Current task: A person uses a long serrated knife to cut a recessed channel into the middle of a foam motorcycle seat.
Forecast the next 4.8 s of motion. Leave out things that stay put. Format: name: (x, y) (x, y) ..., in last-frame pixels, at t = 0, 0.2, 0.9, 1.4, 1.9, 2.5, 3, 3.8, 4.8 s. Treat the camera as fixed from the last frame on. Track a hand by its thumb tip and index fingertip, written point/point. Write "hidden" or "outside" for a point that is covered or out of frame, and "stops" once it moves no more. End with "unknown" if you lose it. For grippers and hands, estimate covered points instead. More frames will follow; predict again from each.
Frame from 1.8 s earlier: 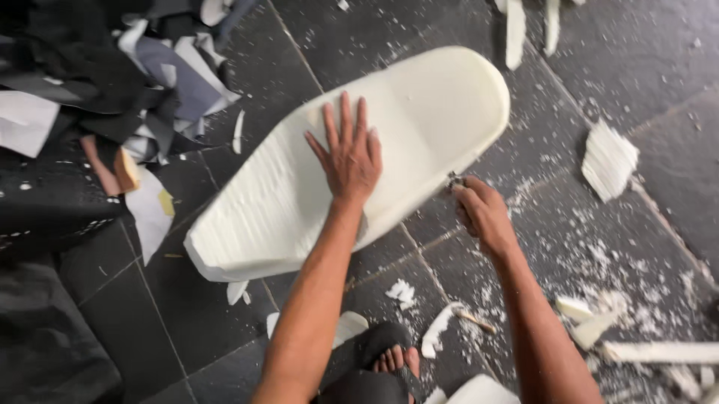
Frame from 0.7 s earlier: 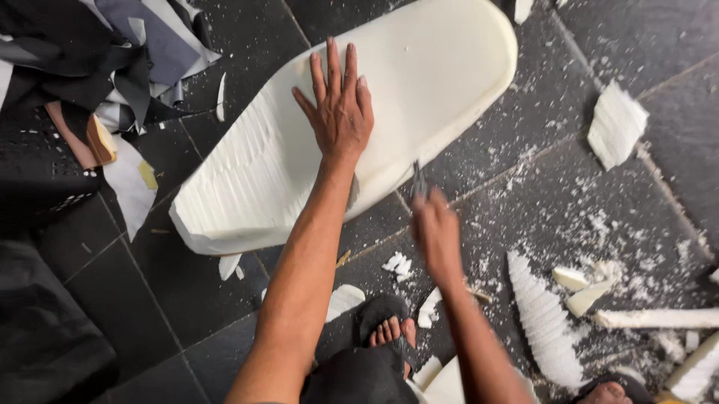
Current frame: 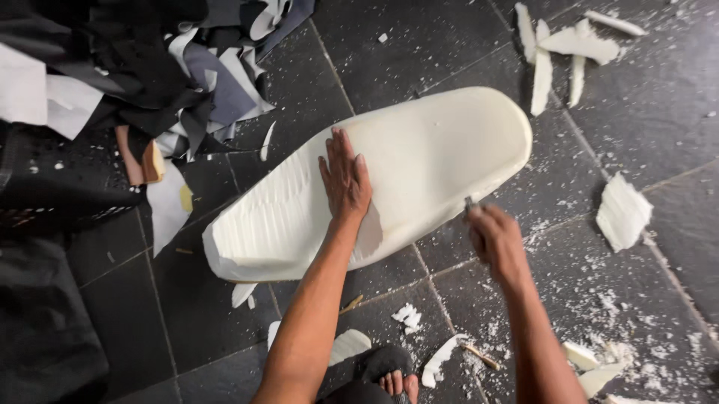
long serrated knife: (471, 205) (470, 206) (463, 226) (446, 213) (435, 254) (430, 257) (437, 210) (430, 250) (422, 229)
right hand: (470, 211)/(462, 225) (470, 211)/(460, 226) (459, 225)/(456, 244) (445, 220)/(442, 235) (436, 265)/(428, 277) (431, 272)/(423, 285) (436, 213)/(435, 229) (436, 267)/(430, 280) (420, 224)/(417, 240)

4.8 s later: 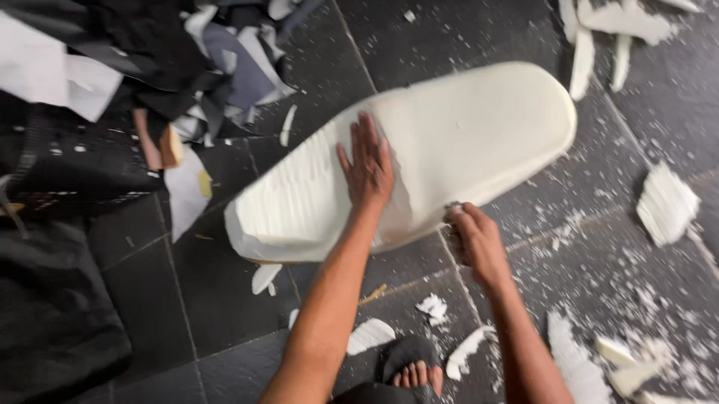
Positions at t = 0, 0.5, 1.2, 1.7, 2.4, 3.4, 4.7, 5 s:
long serrated knife: (454, 210) (454, 203) (440, 232) (427, 238) (440, 202) (422, 221) (444, 263) (451, 242)
left hand: (384, 139)/(369, 115) (386, 140)/(370, 115) (385, 142)/(370, 117) (384, 139)/(370, 114) (388, 139)/(373, 112) (382, 138)/(369, 114) (318, 153)/(311, 137) (328, 151)/(320, 133)
right hand: (452, 205)/(448, 222) (451, 203)/(450, 221) (438, 245)/(431, 261) (432, 256)/(422, 268) (440, 198)/(432, 219) (423, 227)/(417, 244) (461, 299)/(452, 314) (460, 264)/(452, 273)

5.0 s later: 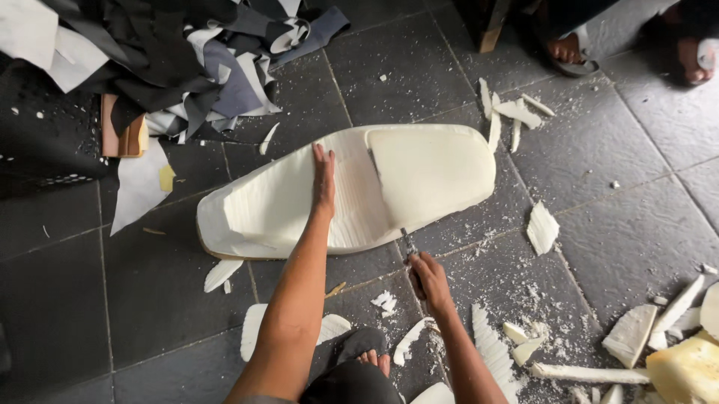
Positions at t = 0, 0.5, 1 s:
long serrated knife: (408, 242) (404, 239) (531, 341)
left hand: (325, 156)/(312, 145) (393, 166)/(361, 132) (425, 222)/(428, 180)
right hand: (414, 259)/(407, 269) (413, 270)/(405, 282) outside

